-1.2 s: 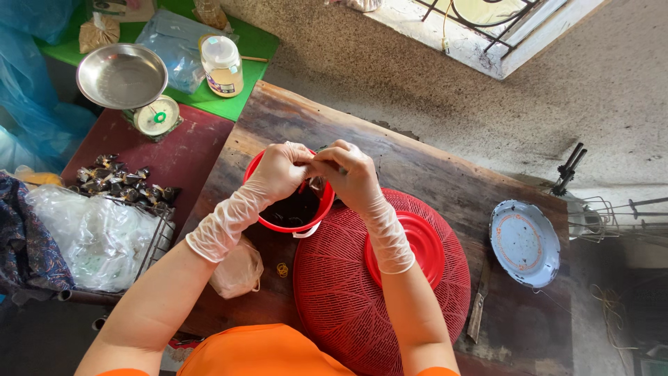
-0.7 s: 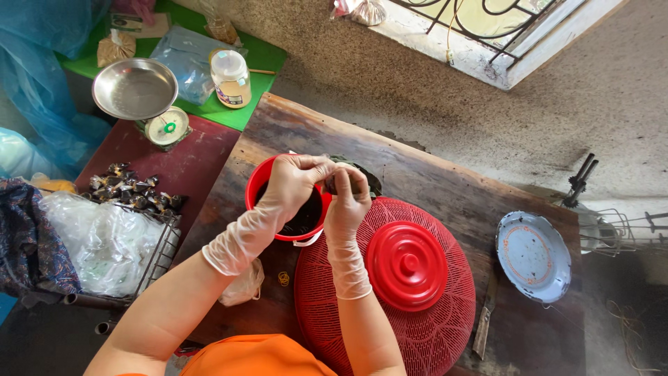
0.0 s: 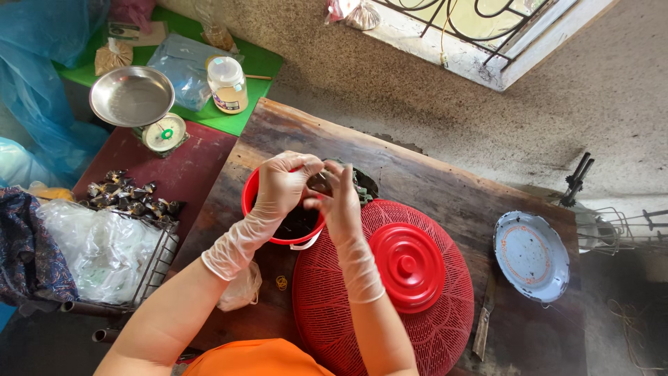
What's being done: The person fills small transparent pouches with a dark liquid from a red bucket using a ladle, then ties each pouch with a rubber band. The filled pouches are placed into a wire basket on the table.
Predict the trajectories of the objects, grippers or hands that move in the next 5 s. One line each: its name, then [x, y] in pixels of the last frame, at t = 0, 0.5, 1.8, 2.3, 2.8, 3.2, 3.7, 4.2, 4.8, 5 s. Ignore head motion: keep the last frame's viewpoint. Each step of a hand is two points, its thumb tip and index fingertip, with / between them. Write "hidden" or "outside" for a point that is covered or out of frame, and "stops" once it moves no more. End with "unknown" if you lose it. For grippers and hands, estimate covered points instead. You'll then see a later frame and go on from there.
small transparent pouch of dark liquid: [319, 185] [325, 194] [294, 205] [304, 199] [294, 212] [301, 208] [305, 211] [302, 208] [299, 211] [297, 214]
left hand: [320, 167]/[321, 162] [323, 176]/[327, 176] [314, 182]/[313, 184] [307, 194]/[303, 189] [304, 192]/[312, 191] [306, 195]/[307, 192] [307, 197]/[306, 196] [304, 192]/[305, 192] [301, 204]/[295, 198] [300, 204]/[296, 200]
right hand: [342, 171]/[320, 172] [331, 174]/[316, 181] [329, 185]/[318, 172] [319, 189]/[315, 180] [320, 197]/[312, 182] [316, 191]/[314, 181] [311, 199]/[311, 194] [307, 201]/[307, 195] [309, 205]/[309, 201] [305, 207]/[307, 205]

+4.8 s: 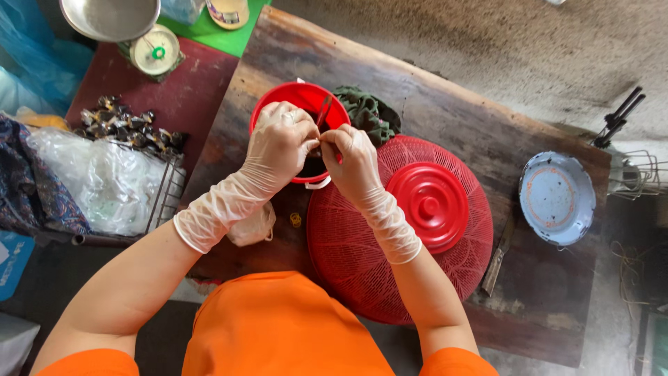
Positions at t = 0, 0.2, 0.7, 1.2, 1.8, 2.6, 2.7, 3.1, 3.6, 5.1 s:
small transparent pouch of dark liquid: [314, 151] [311, 155] [305, 162] [294, 154] [294, 157] [320, 170] [319, 168] [324, 164] [326, 156] [334, 184]
yellow rubber band: hidden hidden hidden hidden hidden [328, 149] [326, 149] [331, 147] [336, 142] [343, 173]
left hand: [316, 143]/[310, 137] [315, 144]/[310, 139] [308, 146]/[301, 144] [294, 150]/[286, 142] [290, 156]/[282, 150] [319, 164]/[321, 154] [317, 160]/[319, 152] [319, 158]/[319, 153] [327, 148]/[322, 139] [332, 176]/[341, 169]
right hand: [325, 145]/[325, 140] [320, 147]/[322, 144] [314, 150]/[317, 146] [299, 216]/[299, 214] [293, 211]/[295, 210] [328, 155]/[336, 131] [330, 153]/[336, 132] [336, 145]/[334, 140] [353, 143]/[350, 145] [342, 180]/[340, 168]

